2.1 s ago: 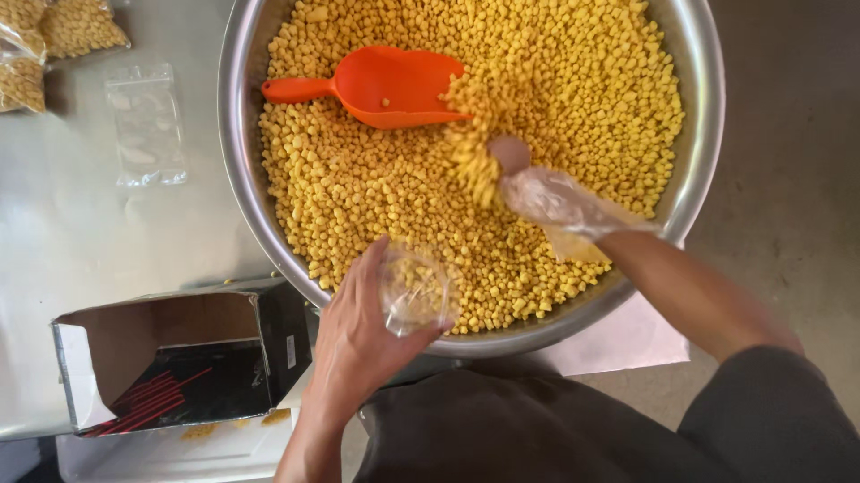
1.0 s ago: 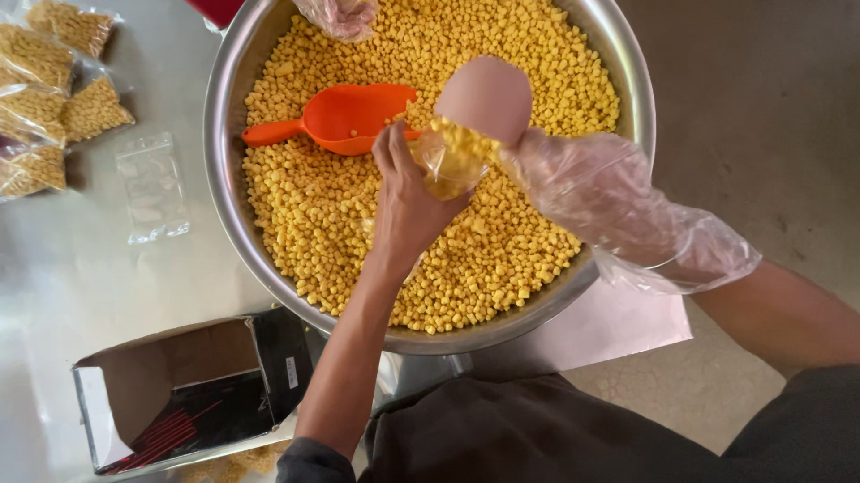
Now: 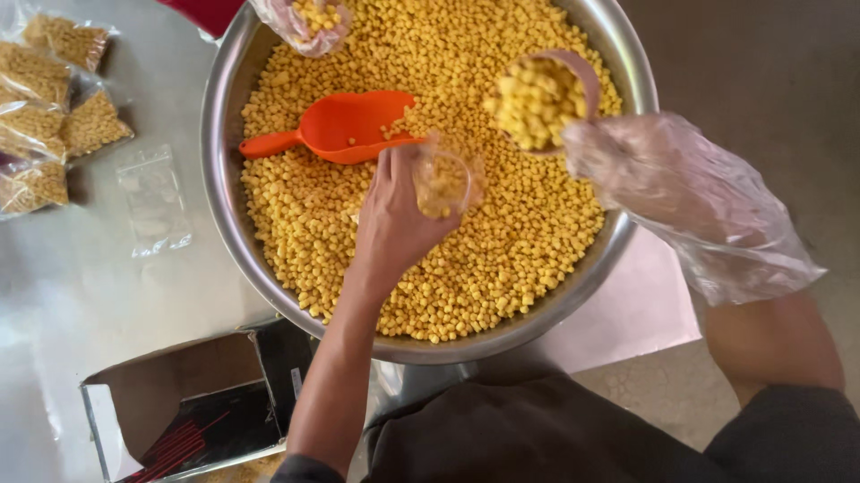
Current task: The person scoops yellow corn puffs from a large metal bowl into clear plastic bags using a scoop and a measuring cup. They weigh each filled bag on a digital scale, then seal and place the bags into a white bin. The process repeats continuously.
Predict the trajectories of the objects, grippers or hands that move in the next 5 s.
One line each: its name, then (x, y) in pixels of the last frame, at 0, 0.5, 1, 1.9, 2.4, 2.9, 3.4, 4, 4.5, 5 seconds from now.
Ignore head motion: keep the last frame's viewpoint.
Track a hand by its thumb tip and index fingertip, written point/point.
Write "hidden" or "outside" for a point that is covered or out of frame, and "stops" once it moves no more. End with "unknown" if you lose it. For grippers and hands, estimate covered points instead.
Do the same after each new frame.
pink measuring cup: (548, 99) (455, 91) (504, 84) (462, 216) (506, 176) (501, 172) (507, 169) (525, 152) (490, 131) (490, 136)
clear plastic zip bag: (442, 181) (425, 157) (405, 170) (395, 214) (393, 217) (398, 211) (401, 228) (426, 221) (452, 178) (426, 207)
left hand: (456, 210)/(416, 151) (450, 183)/(388, 115) (428, 197)/(373, 130) (422, 245)/(363, 162) (427, 240)/(361, 174) (430, 232)/(366, 176) (435, 249)/(376, 198) (444, 250)/(397, 192) (470, 207)/(420, 153) (458, 233)/(376, 179)
right hand: (563, 148)/(574, 171) (497, 162)/(514, 158) (503, 116)/(524, 131) (468, 218)/(487, 240) (520, 196)/(534, 226) (514, 191)/(516, 215) (513, 191)/(529, 221) (540, 184)/(539, 210) (519, 193)/(536, 214) (456, 255)/(463, 160)

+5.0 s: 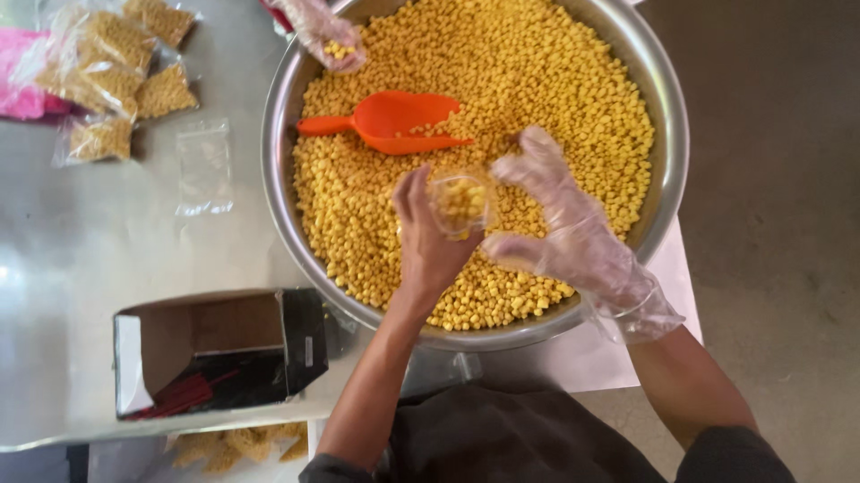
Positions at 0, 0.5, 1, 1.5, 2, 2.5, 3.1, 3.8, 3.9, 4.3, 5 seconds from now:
clear plastic zip bag: (461, 204) (493, 180) (186, 324) (241, 311) (248, 307) (248, 307) (248, 307) (379, 272) (427, 290) (481, 292) (398, 240)
left hand: (488, 230)/(424, 166) (473, 293)/(415, 230) (231, 367)/(121, 343) (208, 460)/(180, 465) (274, 467)/(280, 471) (225, 441)/(275, 443) (275, 444)/(282, 440) (339, 336)/(280, 272) (396, 322)/(363, 256) (484, 285)/(466, 255) (337, 344)/(288, 314)
right hand: (491, 238)/(510, 153) (498, 219)/(493, 212) (179, 340)/(168, 334) (220, 324)/(222, 313) (361, 273)/(369, 266) (435, 269)/(442, 262) (231, 325)/(230, 294) (282, 337)/(285, 306) (402, 307)/(406, 287) (583, 283)/(577, 266) (351, 289)/(349, 279)

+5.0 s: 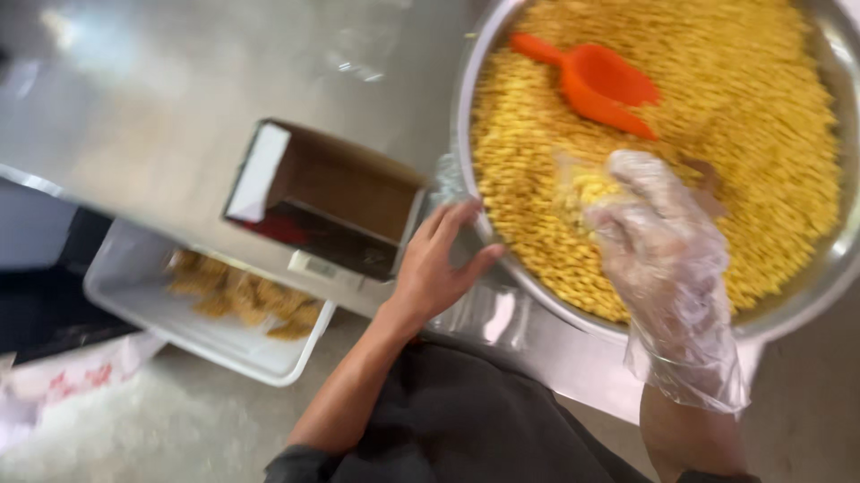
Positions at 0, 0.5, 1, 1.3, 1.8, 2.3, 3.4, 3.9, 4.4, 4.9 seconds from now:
clear plastic zip bag: (589, 192) (361, 180) (388, 178) (388, 178) (388, 178) (381, 181) (522, 301) (546, 314) (558, 319) (532, 328)
left hand: (502, 255)/(477, 204) (338, 358)/(328, 358) (306, 334)/(318, 354) (289, 306)/(319, 324) (326, 309)/(323, 316) (310, 320)/(313, 327) (542, 284)/(543, 269) (568, 291)/(575, 275) (553, 312)/(562, 293) (514, 326)/(532, 306)
right hand: (596, 209)/(608, 198) (349, 181)/(345, 174) (432, 167)/(438, 152) (571, 226)/(574, 225) (552, 224)/(563, 216) (367, 176)/(381, 163) (565, 294)/(583, 276) (617, 299)/(620, 288) (648, 317)/(643, 314) (578, 320)/(584, 306)

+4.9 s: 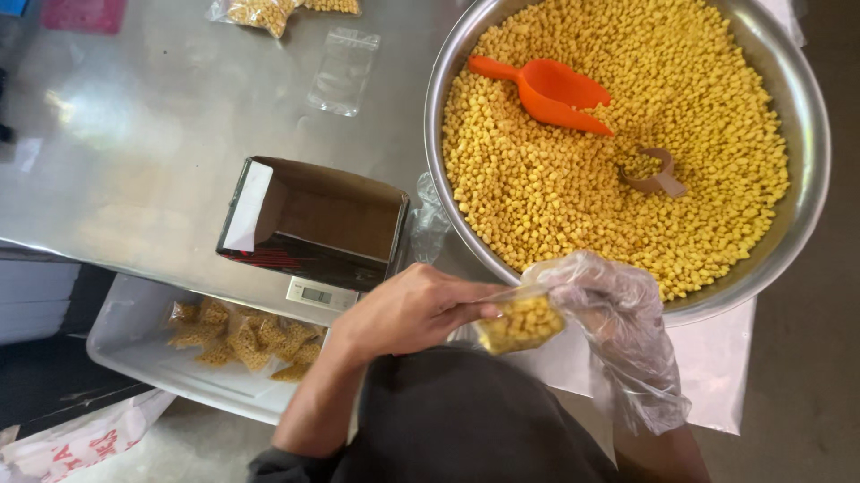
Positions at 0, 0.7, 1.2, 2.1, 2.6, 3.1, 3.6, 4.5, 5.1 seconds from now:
clear plastic zip bag: (519, 321) (487, 333) (382, 383) hidden hidden hidden hidden hidden hidden
clear plastic zip bag: hidden hidden hidden hidden (492, 319) (504, 322) (494, 338) (484, 325) (470, 309)
left hand: (492, 312)/(506, 291) (437, 339)/(441, 326) (334, 400)/(318, 409) (540, 347)/(514, 313) (505, 322)/(495, 322) (515, 349)/(499, 349) (531, 376)/(500, 371) (512, 376)/(511, 374) (492, 357)/(477, 352)
right hand: (551, 298)/(554, 284) (468, 320)/(466, 311) (378, 339)/(371, 333) (557, 359)/(559, 356) (607, 340)/(605, 342) (518, 346)/(512, 334) (519, 353)/(509, 359) (497, 350)/(482, 339) (470, 326)/(459, 294)

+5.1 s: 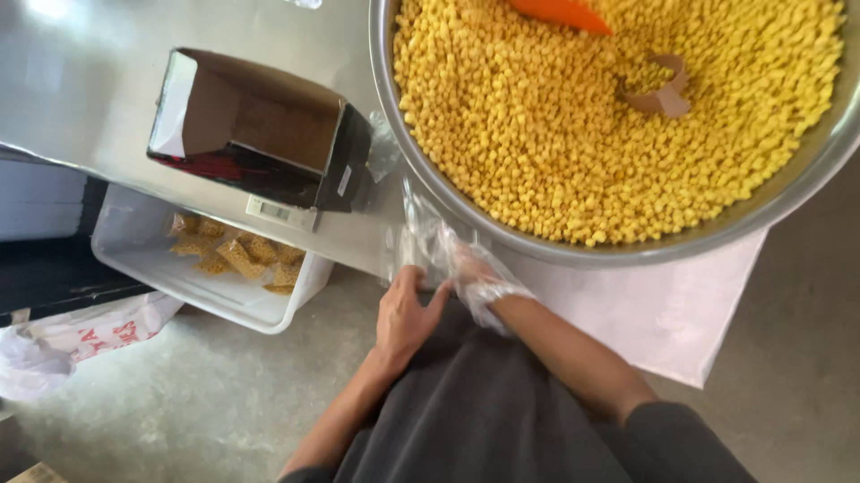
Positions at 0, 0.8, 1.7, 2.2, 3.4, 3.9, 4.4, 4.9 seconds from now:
pink measuring cup: (654, 86) (654, 86) (654, 86) (654, 86) (753, 45) outside outside (769, 53)
clear plastic zip bag: (427, 235) (419, 241) (427, 281) (467, 264) (580, 71) (653, 50) (660, 25) outside
left hand: (446, 287)/(431, 280) (448, 276)/(443, 275) (443, 308)/(456, 257) (465, 309)/(474, 249) (595, 117)/(600, 24) (664, 95)/outside (660, 78)/outside (657, 41)/outside
right hand: (424, 252)/(419, 218) (420, 246)/(419, 223) (458, 310)/(442, 296) (483, 322)/(489, 308) (762, 58)/(728, 110) (753, 81)/(768, 92) (767, 69)/(781, 48) (725, 66)/(715, 93)

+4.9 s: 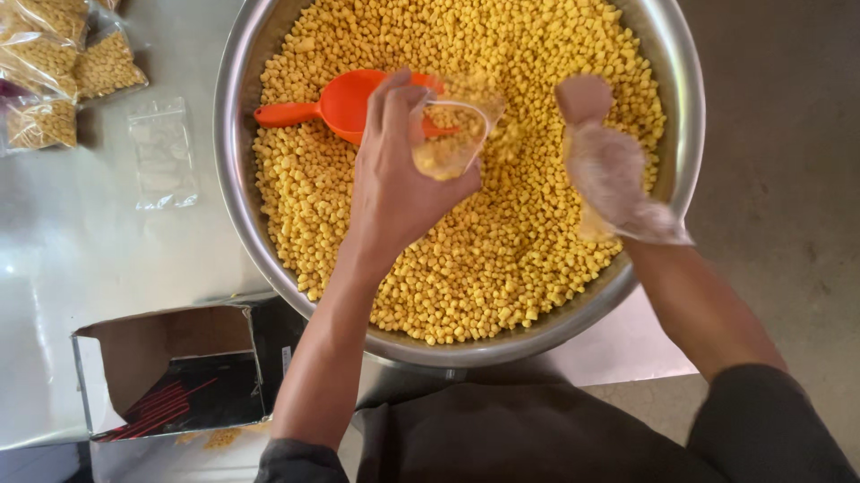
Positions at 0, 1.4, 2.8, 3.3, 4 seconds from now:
pink measuring cup: (583, 99) (573, 43) (468, 191) (600, 95) (585, 86)
clear plastic zip bag: (450, 136) (493, 107) (403, 176) (508, 148) (509, 144)
left hand: (473, 167)/(424, 87) (512, 148)/(457, 68) (442, 210)/(375, 129) (525, 185)/(479, 110) (528, 179)/(479, 107)
right hand: (552, 129)/(559, 145) (588, 124)/(607, 136) (492, 202)/(496, 231) (623, 150)/(630, 197) (596, 158)/(616, 173)

